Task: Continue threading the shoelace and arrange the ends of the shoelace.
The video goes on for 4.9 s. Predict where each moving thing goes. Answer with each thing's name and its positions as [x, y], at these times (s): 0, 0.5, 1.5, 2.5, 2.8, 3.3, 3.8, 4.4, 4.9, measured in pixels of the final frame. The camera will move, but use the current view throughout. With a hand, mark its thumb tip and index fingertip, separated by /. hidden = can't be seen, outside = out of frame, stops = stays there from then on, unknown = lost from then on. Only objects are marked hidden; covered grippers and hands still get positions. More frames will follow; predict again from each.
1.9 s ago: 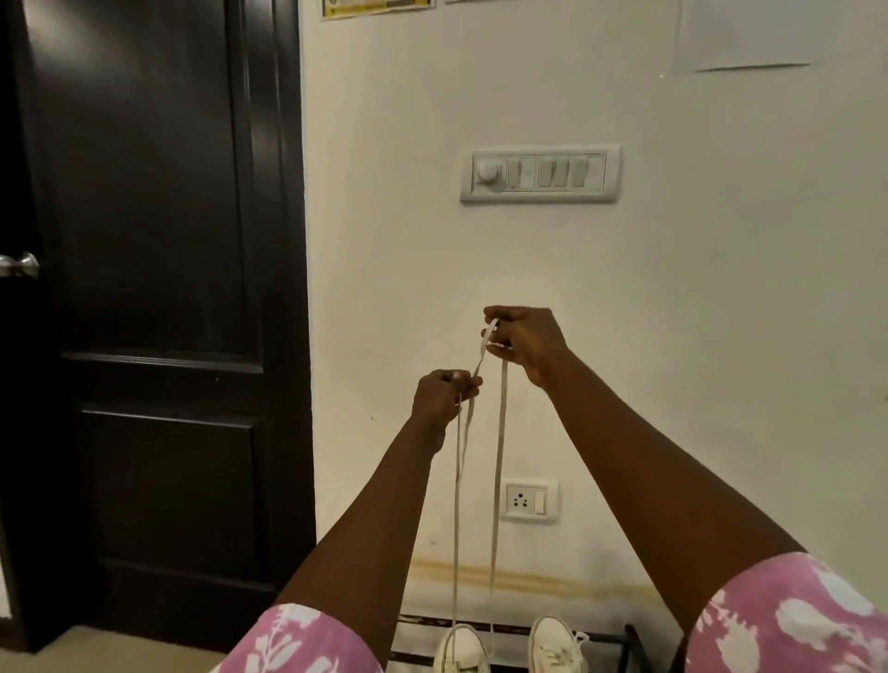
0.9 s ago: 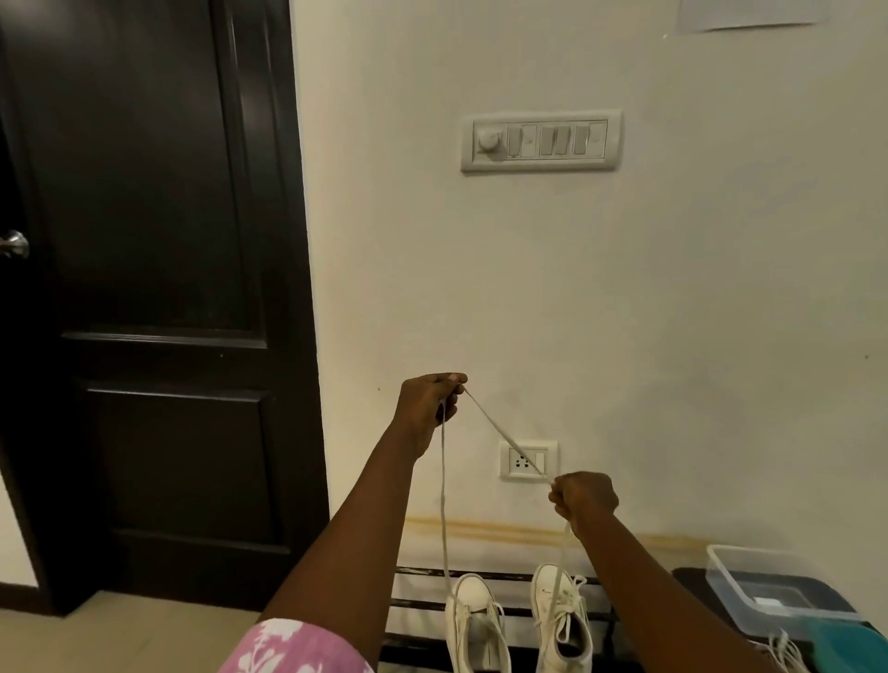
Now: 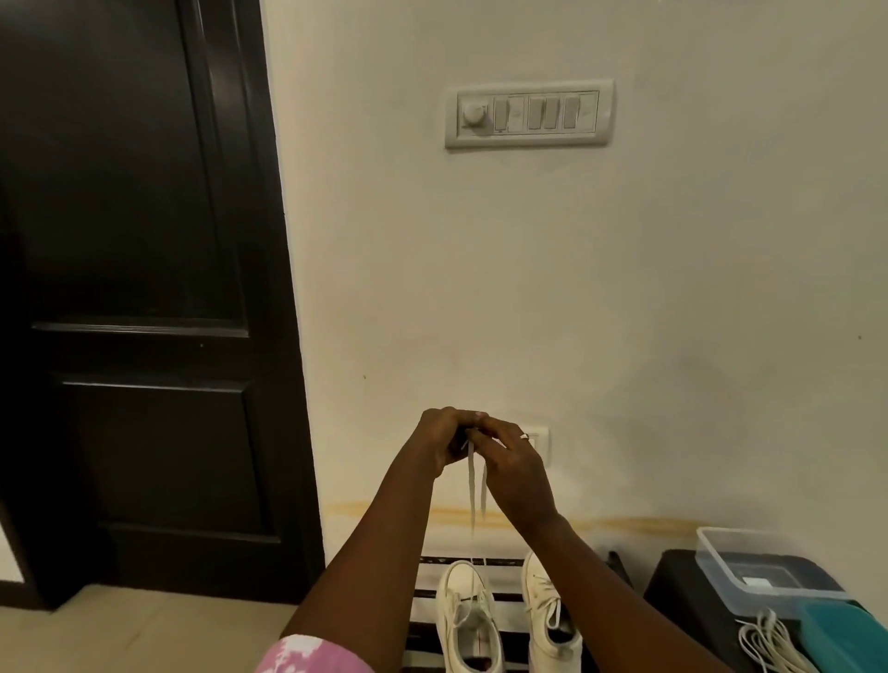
white shoelace: [475, 479] [476, 483] [479, 501] [476, 482] [481, 487] [485, 477] [485, 478] [489, 476] [493, 490]
left hand: [480, 422]/[487, 422] [476, 427]/[482, 425] [479, 449]/[485, 438] [449, 590]/[441, 600] [433, 585]/[439, 588] [438, 560]/[436, 568] [426, 598]/[438, 597] [458, 590]/[446, 592] [421, 582]/[434, 584]
right hand: [484, 448]/[470, 430] [496, 435]/[488, 431] [481, 450]/[480, 444] [470, 413]/[466, 409] [478, 417]/[475, 413] [491, 392]/[488, 389] [499, 383]/[497, 382] [494, 385]/[492, 385] [496, 394]/[495, 394]

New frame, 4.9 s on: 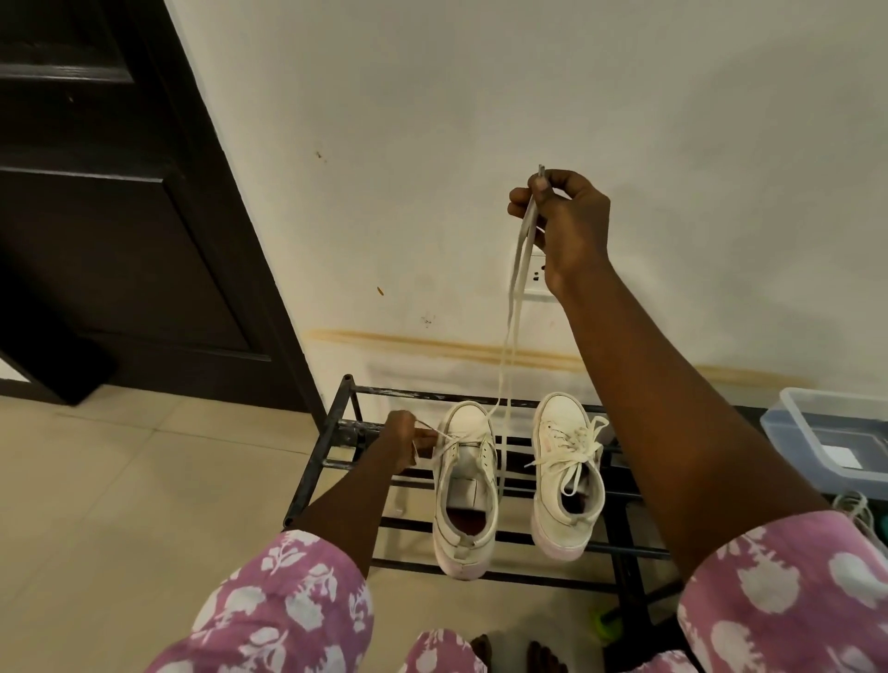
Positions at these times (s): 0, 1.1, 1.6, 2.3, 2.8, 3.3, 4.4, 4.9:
white shoelace: [511, 333] [504, 113] [504, 93] [431, 256] [474, 333] [494, 273] outside outside
left hand: [412, 425]/[427, 430] outside outside [445, 437]/[450, 434] [434, 443]/[443, 443] [438, 311]/[418, 299] outside unknown
right hand: [535, 182]/[532, 181] outside outside [477, 33]/[451, 12] [500, 224]/[486, 214] [521, 113]/[510, 104] outside unknown

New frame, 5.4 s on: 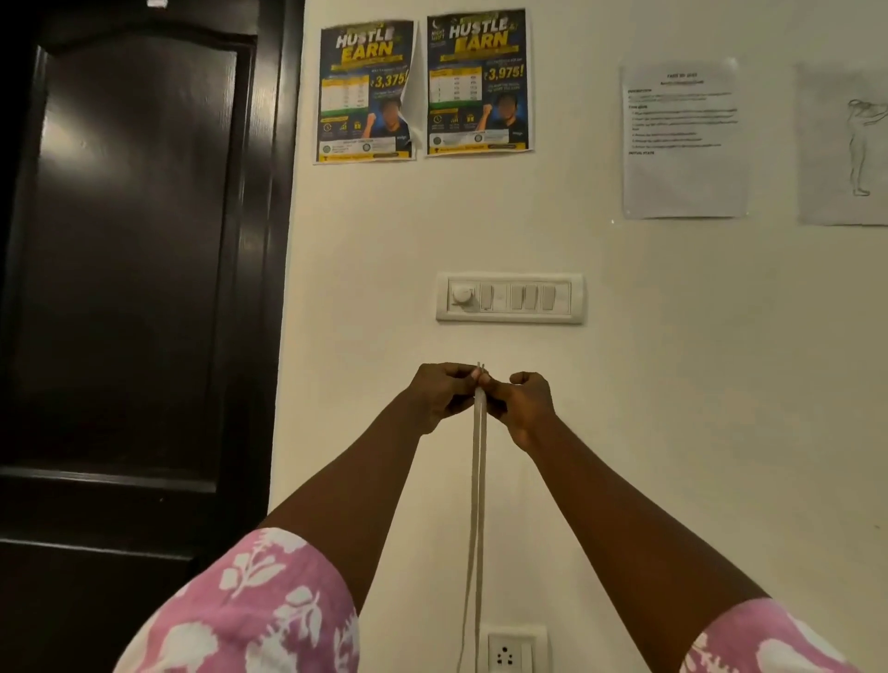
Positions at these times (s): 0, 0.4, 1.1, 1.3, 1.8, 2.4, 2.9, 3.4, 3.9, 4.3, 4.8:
white shoelace: [477, 513] [450, 584] outside outside outside outside outside outside outside outside outside
left hand: [476, 383]/[483, 378] [441, 442]/[452, 442] [411, 636]/[419, 631] [423, 669]/[433, 664] outside outside outside outside outside outside outside
right hand: [478, 383]/[507, 374] [435, 655]/[443, 624] outside outside outside [558, 591]/[557, 577] outside outside outside outside outside

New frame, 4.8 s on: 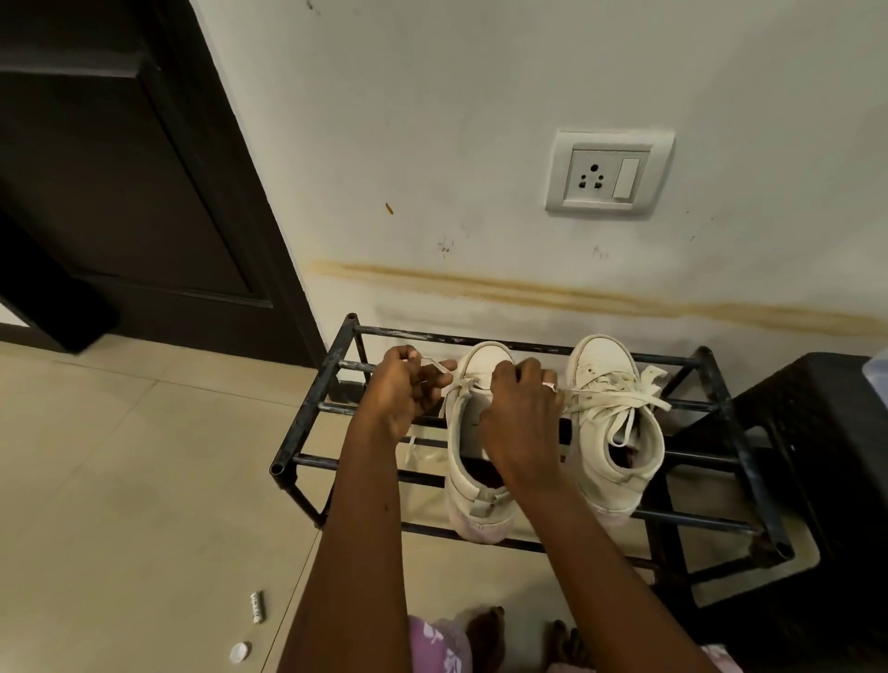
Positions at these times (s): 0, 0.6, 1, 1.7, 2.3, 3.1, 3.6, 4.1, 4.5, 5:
white shoelace: [459, 383] [433, 389] [483, 387] [404, 379] [475, 386] [429, 381] [476, 387] [478, 385] [473, 385] [489, 382]
left hand: [413, 362]/[421, 358] [297, 349]/[289, 350] [462, 398]/[463, 388] [270, 364]/[250, 355] [460, 395]/[461, 395] [322, 353]/[318, 347] [468, 392]/[469, 379] [464, 379]/[467, 380] [442, 387]/[442, 393] [482, 372]/[477, 384]
right hand: [500, 404]/[502, 376] [519, 409]/[532, 400] [517, 408]/[527, 397] [516, 405]/[528, 394] [515, 404]/[526, 396] [507, 403]/[521, 398] [496, 380]/[489, 378] [508, 377]/[496, 381] [544, 382]/[521, 371] [539, 388]/[523, 384]

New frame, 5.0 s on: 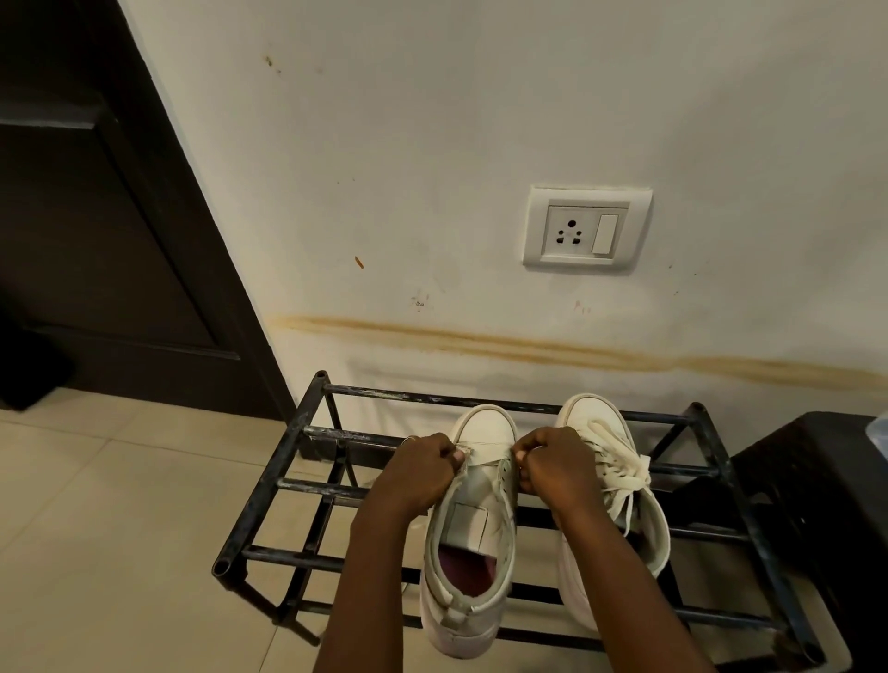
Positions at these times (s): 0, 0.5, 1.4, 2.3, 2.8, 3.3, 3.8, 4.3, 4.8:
white shoelace: [469, 452] [465, 455] [463, 461] [473, 418] [525, 418] [526, 457] [520, 420] [457, 383] [447, 399]
left hand: [461, 441]/[456, 453] [454, 449]/[448, 477] [448, 443]/[449, 454] [485, 401]/[500, 396] [431, 398]/[445, 413] [471, 371]/[479, 348] [464, 371]/[478, 388] [364, 378]/[373, 388] [320, 403]/[327, 403]
right hand: [525, 458]/[506, 456] [510, 448]/[505, 449] [485, 445]/[473, 437] [475, 359]/[474, 344] [591, 342]/[598, 329] [556, 361]/[563, 348] [552, 357]/[559, 348] [621, 358]/[627, 353] [645, 360]/[646, 357]

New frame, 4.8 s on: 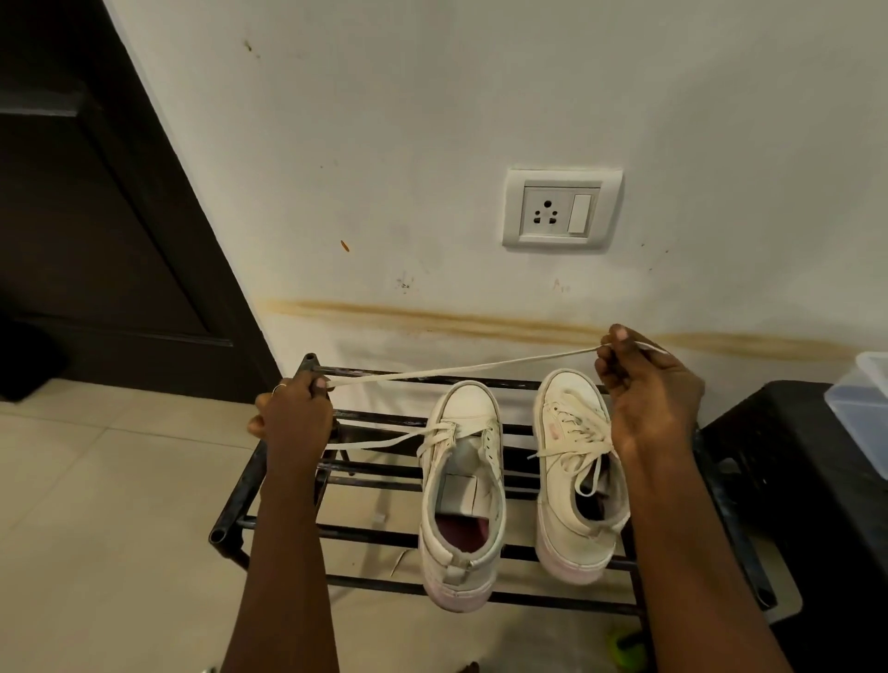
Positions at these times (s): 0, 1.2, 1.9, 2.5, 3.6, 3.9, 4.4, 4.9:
white shoelace: [430, 373] [440, 432] [498, 434] [512, 431] [519, 436] [521, 438] [516, 433] [509, 436]
white sneaker, partly laced: [462, 495] [462, 495] [470, 494] [488, 489] [500, 495] [500, 494] [495, 495] [488, 494]
left hand: [310, 380]/[317, 381] [479, 380]/[481, 382] [485, 427]/[476, 431] [502, 421]/[496, 426] [514, 430]/[504, 440] [513, 432]/[503, 442] [510, 425]/[503, 425] [500, 428]/[493, 437]
right hand: [612, 331]/[614, 328] [488, 376]/[489, 371] [523, 439]/[521, 457] [539, 438]/[524, 439] [553, 447]/[535, 446] [540, 444]/[534, 440] [528, 436]/[525, 435] [538, 420]/[525, 418]

